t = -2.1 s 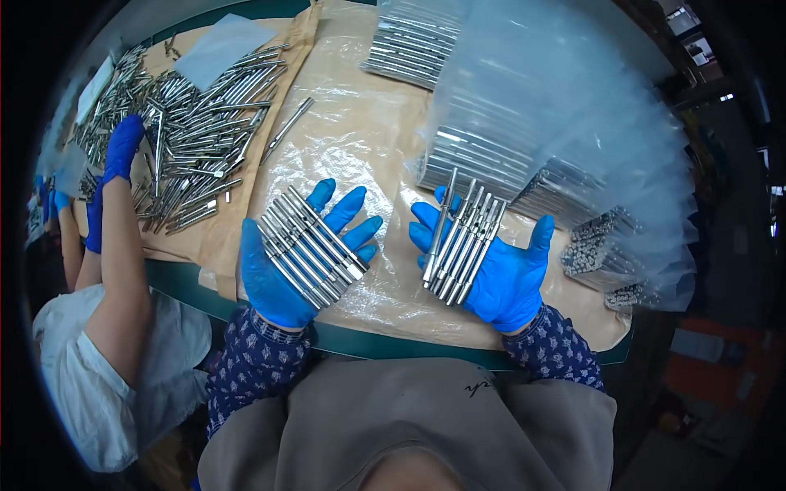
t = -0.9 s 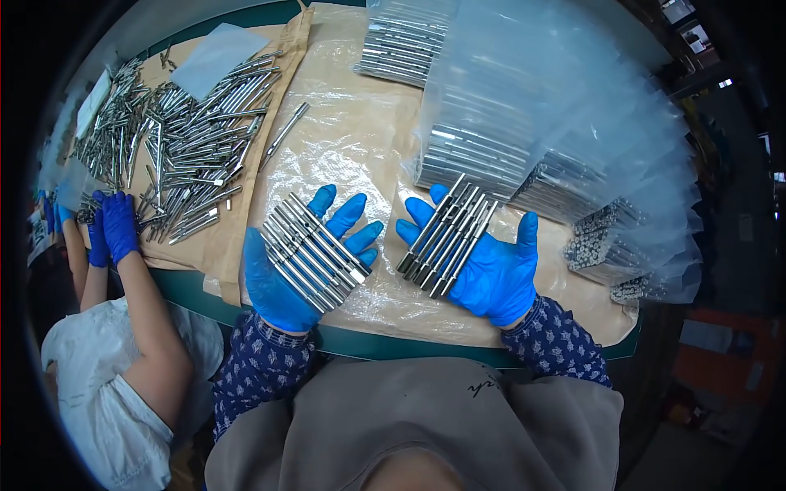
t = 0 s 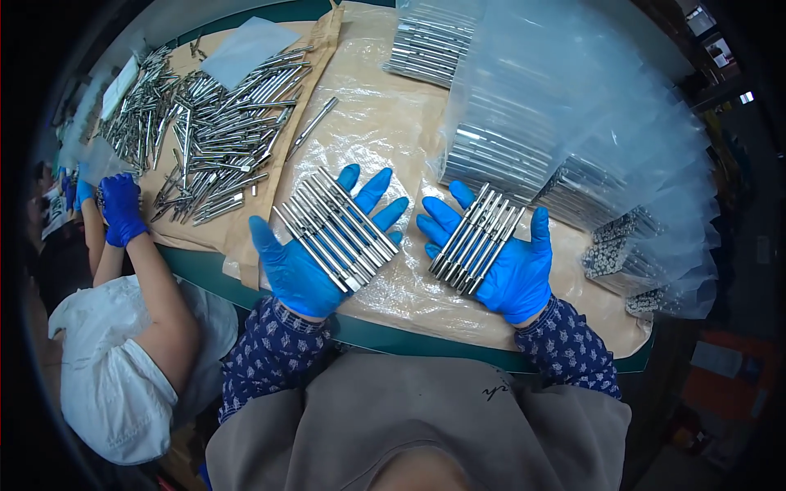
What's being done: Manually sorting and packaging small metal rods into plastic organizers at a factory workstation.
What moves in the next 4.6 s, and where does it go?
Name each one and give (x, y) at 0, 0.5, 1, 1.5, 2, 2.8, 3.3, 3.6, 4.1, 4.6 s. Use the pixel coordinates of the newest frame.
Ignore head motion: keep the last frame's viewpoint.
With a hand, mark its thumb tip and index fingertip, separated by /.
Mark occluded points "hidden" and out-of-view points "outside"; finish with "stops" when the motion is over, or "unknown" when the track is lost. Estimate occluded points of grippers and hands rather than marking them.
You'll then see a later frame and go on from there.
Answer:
bunch of steel rods: (335, 231) (349, 237) (355, 242) (374, 242) (385, 258) (454, 245) (449, 229) (455, 217) (464, 223) (647, 165)
smaller bunch of steel rods: (481, 242) (480, 240) (488, 238) (517, 227) (415, 279) hidden hidden hidden hidden hidden
left hand: (241, 210)/(356, 168) (270, 207)/(368, 172) (282, 203)/(392, 175) (307, 198)/(410, 189) (379, 249)/(397, 216) (447, 261)/(462, 221) (473, 243)/(485, 209) (482, 213)/(485, 177) (496, 240)/(503, 213) (479, 113)/(490, 97)

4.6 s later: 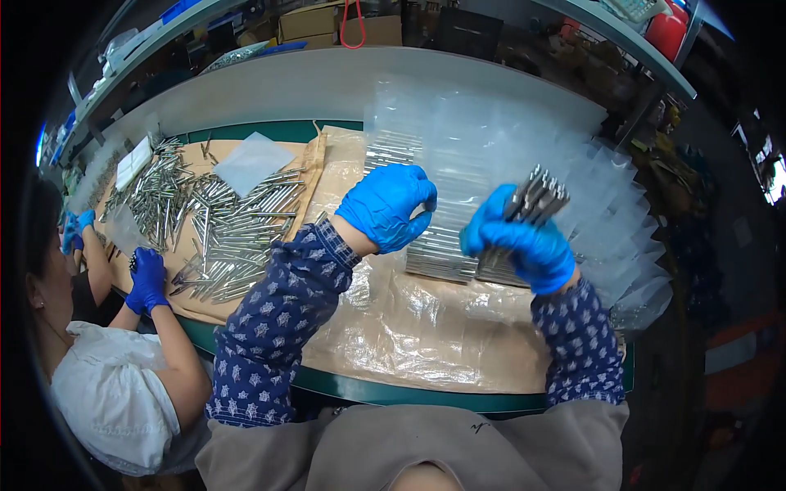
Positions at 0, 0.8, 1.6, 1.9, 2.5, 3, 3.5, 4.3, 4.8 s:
left hand: (423, 214)/(430, 201) (417, 205)/(424, 201) (414, 227)/(421, 220) (408, 247)/(417, 238) (432, 246)/(437, 236) (441, 211)/(440, 202) (395, 209)/(391, 162) (260, 309)/(258, 285) (263, 300)/(257, 277)
right hand: (488, 230)/(497, 217) (464, 222)/(460, 221) (486, 228)/(488, 215) (496, 239)/(497, 239) (497, 247)/(502, 232) (495, 224)/(507, 216) (434, 240)/(434, 223) (329, 233)/(327, 232) (264, 237)/(274, 223)

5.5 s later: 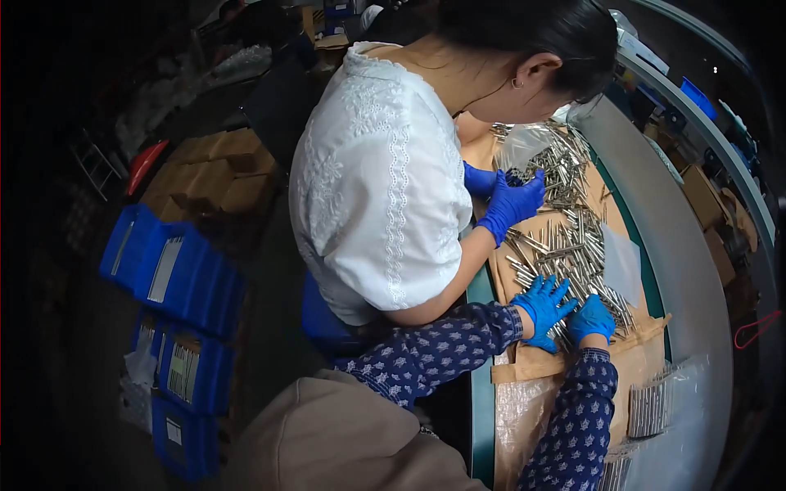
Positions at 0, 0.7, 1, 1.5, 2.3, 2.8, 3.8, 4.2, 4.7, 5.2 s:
handful of steel rods: (577, 322) (576, 422) (560, 432) (555, 440) (551, 444) (548, 442) (554, 464) (548, 458) (550, 440) (573, 423)
left hand: (554, 354)/(576, 300) (563, 346)/(596, 316) (545, 432)/(590, 421) (537, 417)/(586, 397) (534, 411)/(547, 412) (538, 396)/(548, 397) (550, 448)/(564, 449) (556, 429)/(563, 432) (554, 419)/(567, 416) (568, 426)/(576, 421)
right hand: (578, 311)/(590, 305) (569, 433)/(565, 437) (545, 458)/(557, 449) (524, 478)/(559, 459) (552, 481)/(566, 475) (549, 479)/(562, 472) (591, 489)/(584, 480) (586, 483)/(578, 476) (585, 481)/(576, 475) unknown

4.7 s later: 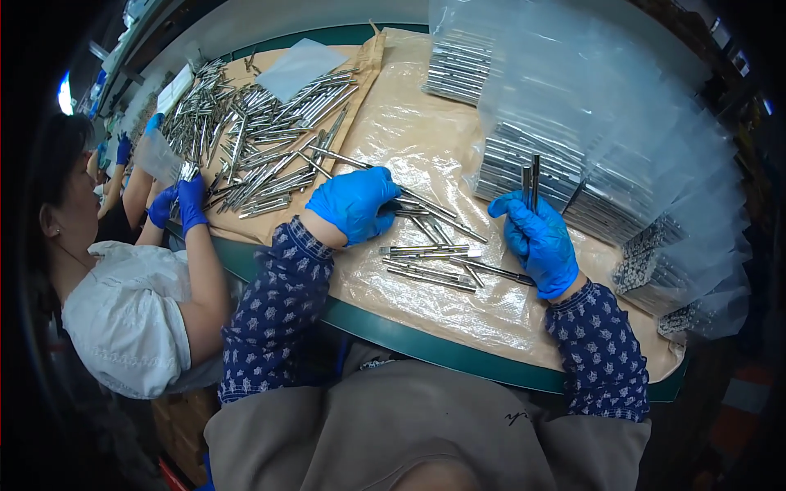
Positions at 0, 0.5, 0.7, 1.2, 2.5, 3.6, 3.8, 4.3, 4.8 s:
handful of steel rods: (424, 227) (424, 186) (411, 165) (340, 149) (425, 182) (338, 196) (343, 197) (346, 197) (359, 223)
left hand: (391, 216)/(398, 197) (424, 195)/(425, 181) (409, 178)/(412, 163) (363, 157)/(364, 156) (460, 175)/(472, 184) (321, 152)/(321, 176) (329, 153)/(327, 173) (331, 152)/(332, 175) (346, 175)/(383, 175)

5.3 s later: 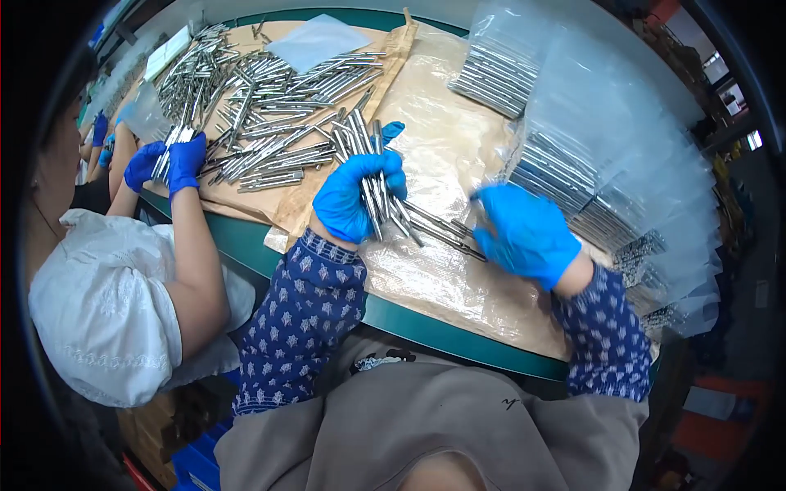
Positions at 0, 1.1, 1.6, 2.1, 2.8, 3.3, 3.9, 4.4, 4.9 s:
handful of steel rods: (372, 178) (362, 170) (395, 186) (397, 192) (480, 229) (480, 223) (493, 231) (504, 225) (501, 235)
left hand: (378, 158)/(394, 133) (357, 136)/(359, 143) (393, 160)/(408, 149) (417, 174)/(416, 161) (477, 250)/(493, 225) (504, 241)/(515, 199) (520, 248)/(535, 239) (529, 237)/(550, 220) (520, 246)/(537, 241)
right hand: (484, 219)/(475, 192) (442, 251)/(444, 231) (397, 148)/(407, 147) (422, 187)/(435, 129) (456, 249)/(450, 224) (455, 240)/(454, 206) (456, 259)/(457, 219) (465, 230)/(467, 201) (468, 250)/(477, 215)

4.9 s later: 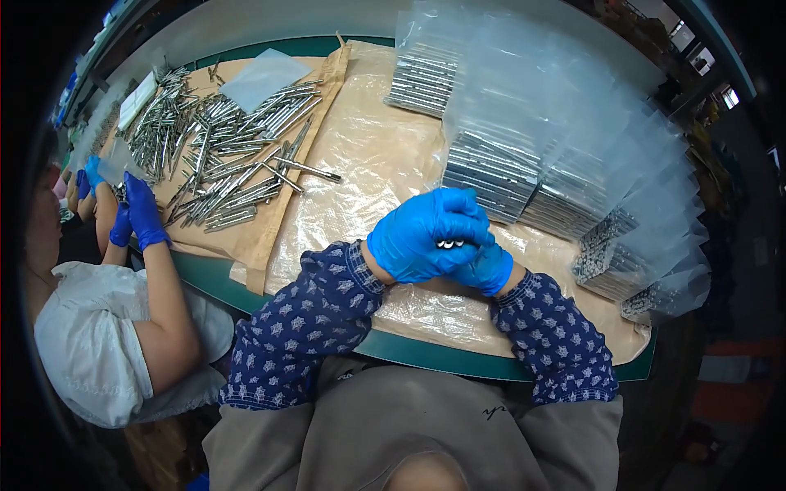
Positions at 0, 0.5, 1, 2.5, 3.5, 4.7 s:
handful of steel rods: (450, 242) (448, 223) (452, 239) (464, 272) (459, 268) (453, 326)
left hand: (469, 251)/(486, 242) (481, 249)/(490, 218) (477, 265)/(487, 230) (494, 282)/(494, 247) (488, 285)/(494, 248) (441, 287)/(476, 275)
right hand: (422, 263)/(422, 226) (414, 253)/(416, 213) (426, 275)/(409, 247) (442, 315)/(433, 276) (437, 313)/(424, 274) (436, 323)/(427, 329)

